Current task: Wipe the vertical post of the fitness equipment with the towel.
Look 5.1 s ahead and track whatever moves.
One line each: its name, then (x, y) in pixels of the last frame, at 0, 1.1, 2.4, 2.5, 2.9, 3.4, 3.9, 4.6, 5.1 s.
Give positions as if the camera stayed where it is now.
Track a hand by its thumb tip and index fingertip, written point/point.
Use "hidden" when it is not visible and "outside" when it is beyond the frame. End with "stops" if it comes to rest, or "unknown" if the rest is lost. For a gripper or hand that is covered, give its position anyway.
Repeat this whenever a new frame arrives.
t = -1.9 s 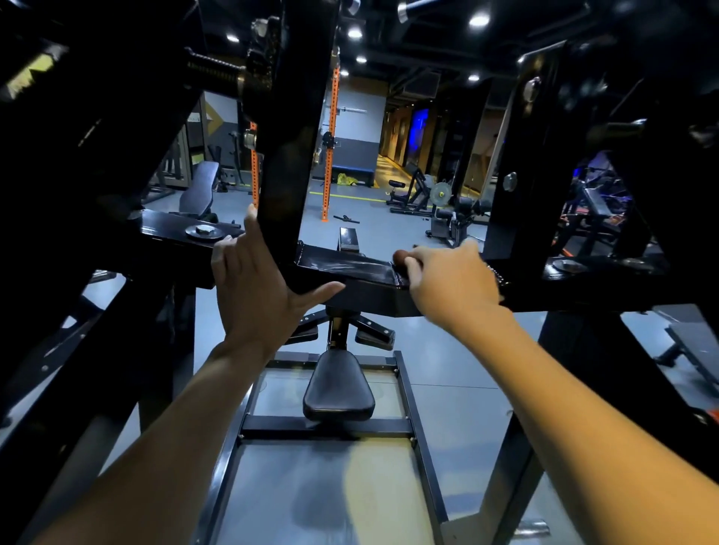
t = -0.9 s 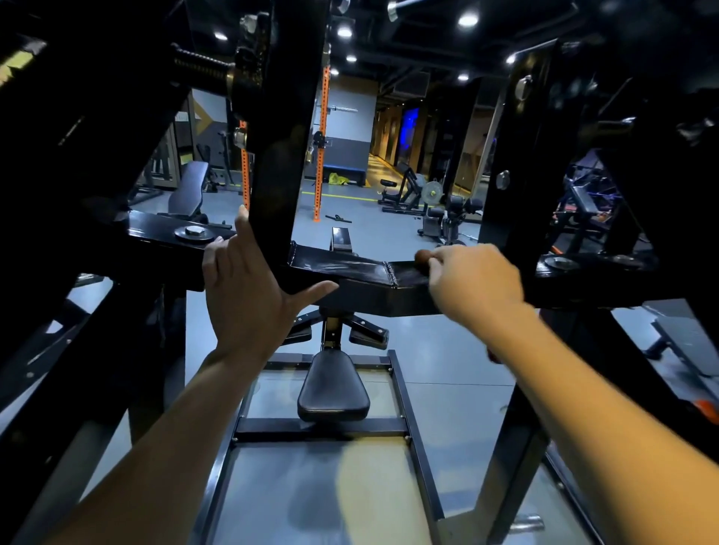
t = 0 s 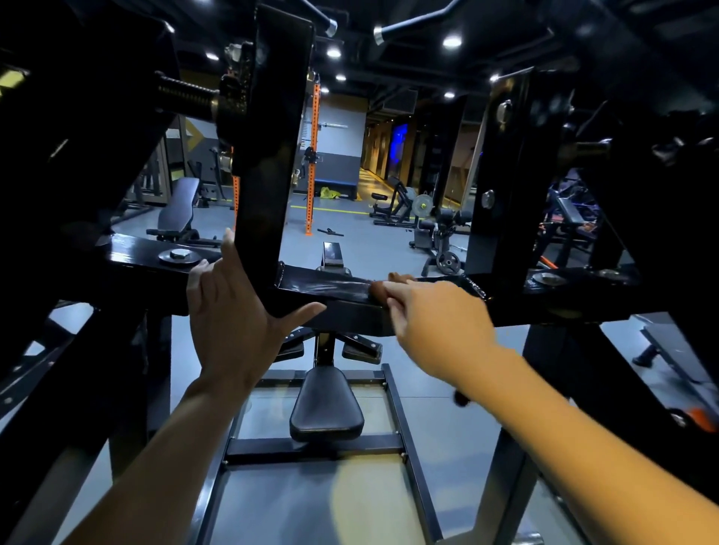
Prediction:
brown towel: (382, 290) (380, 285) (417, 274) (384, 276) (355, 275) (350, 286) (357, 276) (340, 281) (296, 269)
right hand: (391, 291)/(379, 285) (393, 288)/(374, 278) (436, 279)/(411, 269) (399, 280)/(383, 274) (367, 274)/(354, 268) (367, 288)/(343, 274) (371, 272)/(356, 272) (359, 274)/(338, 271) (314, 270)/(296, 259)

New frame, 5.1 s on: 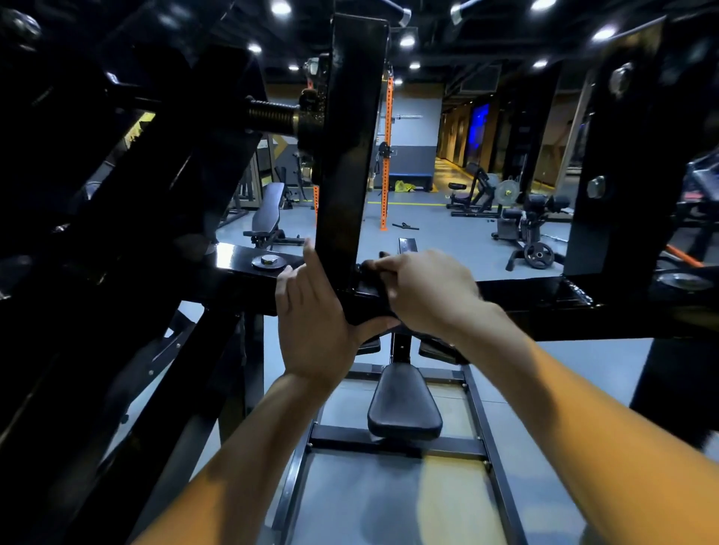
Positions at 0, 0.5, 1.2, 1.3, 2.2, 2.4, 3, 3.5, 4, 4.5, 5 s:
brown towel: (373, 273) (386, 284) (498, 378) (498, 383) (444, 269) (416, 274) (377, 286) (401, 286) (398, 273) (390, 291) (431, 299)
left hand: (399, 313)/(305, 252) (400, 315)/(304, 246) (433, 298)/(437, 319) (440, 295)/(438, 305) (387, 298)/(295, 247) (382, 311)/(307, 272) (381, 312)/(312, 272) (381, 311)/(312, 273) (383, 311)/(316, 271) (383, 313)/(312, 275) (380, 312)/(310, 272)
right hand: (391, 274)/(372, 262) (402, 283)/(381, 268) (480, 308)/(475, 349) (476, 314)/(468, 354) (456, 282)/(446, 254) (431, 274)/(426, 267) (407, 286)/(375, 275) (429, 287)/(387, 277) (424, 274)/(381, 256) (411, 299)/(368, 269) (459, 308)/(409, 279)

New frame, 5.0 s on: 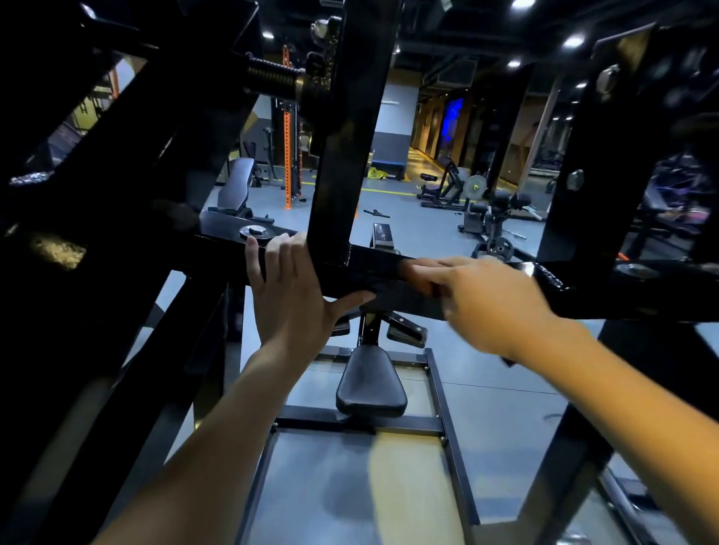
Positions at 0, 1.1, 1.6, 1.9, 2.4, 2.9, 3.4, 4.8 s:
brown towel: (419, 276) (448, 284) (359, 252) (505, 265) (394, 271) (406, 329) (520, 317) outside
left hand: (369, 287)/(299, 245) (371, 287)/(298, 245) (368, 278)/(299, 247) (369, 287)/(296, 247) (370, 287)/(300, 247) (369, 291)/(300, 243) (369, 290)/(298, 245) outside
right hand: (445, 286)/(399, 256) (482, 303)/(454, 271) (369, 289)/(356, 263) (534, 285)/(504, 257) (411, 287)/(385, 257) (376, 268)/(351, 258) (540, 329)/(528, 289) outside

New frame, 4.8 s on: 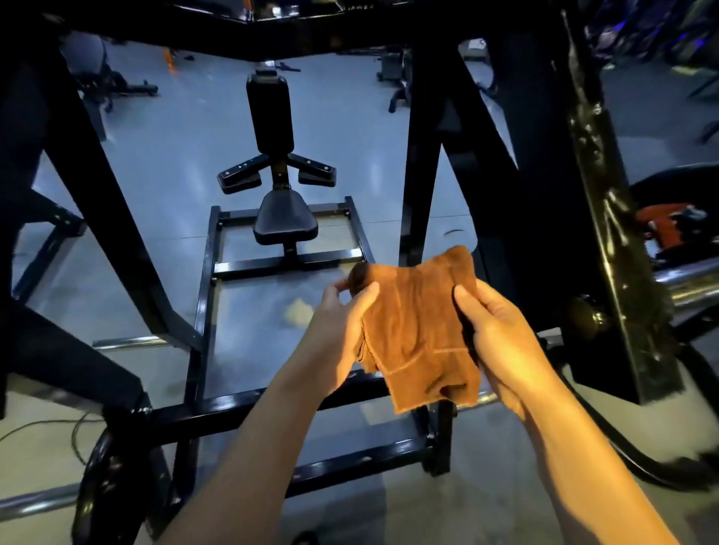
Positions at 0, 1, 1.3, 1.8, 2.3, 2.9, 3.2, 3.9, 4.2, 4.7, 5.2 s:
brown towel: (418, 328) (432, 351) (452, 358) (487, 302) (546, 302) (589, 366) outside (684, 371) (667, 365) (669, 352) (681, 336)
left hand: (372, 284)/(368, 278) (429, 312)/(431, 309) (464, 304)/(469, 294) (529, 291)/(529, 284) (589, 287)/(584, 277) (602, 277)/(614, 234) (632, 189)/(632, 146) (656, 134)/(605, 172) (652, 136)/(602, 174) (643, 132)/(589, 175) (643, 135)/(592, 174)
right hand: (458, 285)/(436, 283) (449, 314)/(448, 311) (488, 300)/(454, 332) (483, 292)/(478, 276) (546, 304)/(586, 242) (609, 333)/(617, 288) outside (682, 412)/outside (663, 397)/(712, 344) (653, 379)/(705, 337) (685, 356)/(675, 338)

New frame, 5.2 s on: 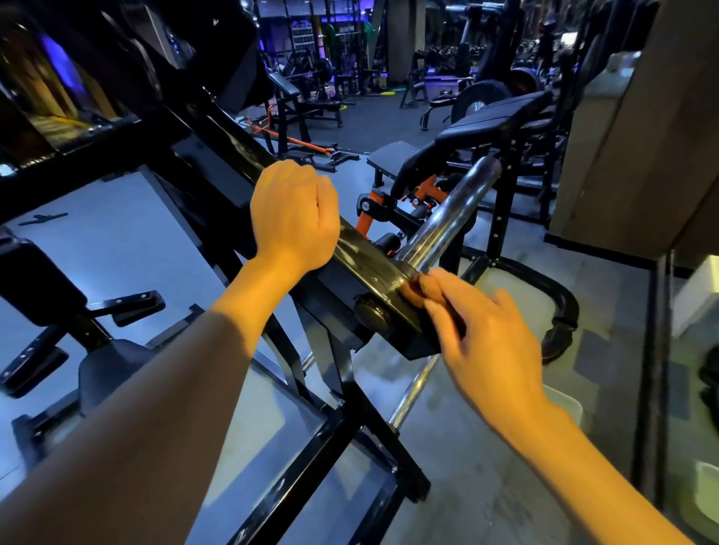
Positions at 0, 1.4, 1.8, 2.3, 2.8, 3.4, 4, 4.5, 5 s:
brown towel: (418, 293) (386, 273) (378, 256) (353, 259) (380, 257) (335, 234) (349, 228) (324, 232) (338, 222)
left hand: (314, 176)/(310, 212) (316, 169)/(305, 211) (316, 169)/(306, 212) (315, 169)/(311, 211) (319, 174)/(313, 216) (254, 115)/(231, 149) stops
right hand: (428, 305)/(416, 297) (399, 284)/(383, 264) (391, 261)/(376, 245) (369, 274)/(352, 247) (394, 270)/(383, 245) (347, 254)/(338, 222) (360, 239)/(351, 223) (336, 253)/(329, 225) (351, 236)/(340, 219)

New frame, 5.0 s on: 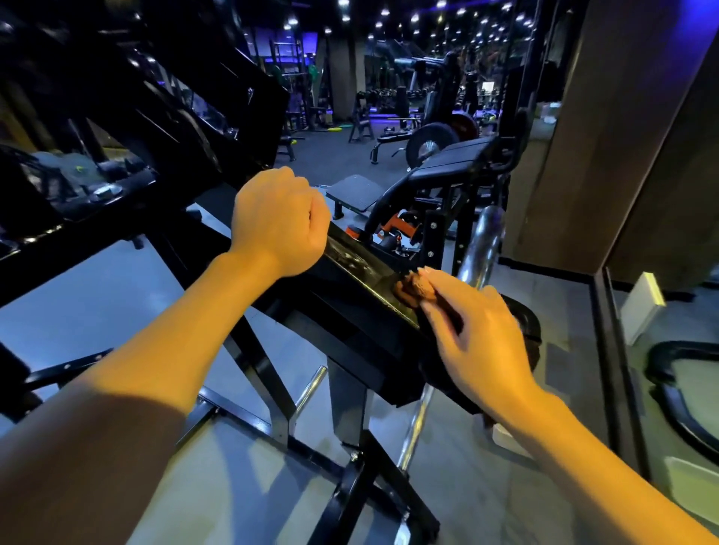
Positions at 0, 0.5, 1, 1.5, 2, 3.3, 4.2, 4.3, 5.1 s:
brown towel: (415, 290) (369, 281) (386, 274) (345, 249) (360, 263) (321, 216) (329, 238) (324, 215) (404, 302)
left hand: (312, 190)/(292, 224) (314, 188)/(293, 225) (314, 189)/(292, 224) (312, 187)/(293, 222) (312, 185)/(287, 223) (273, 163)/(274, 186) (273, 161)/(275, 184) (274, 161)/(276, 184) (358, 224)/(338, 257)
right hand: (429, 303)/(417, 287) (385, 299)/(376, 260) (399, 286)/(386, 262) (359, 270)/(350, 235) (376, 281)/(364, 244) (333, 229)/(319, 208) (345, 249)/(325, 220) (339, 226)/(323, 210) (417, 322)/(406, 291)

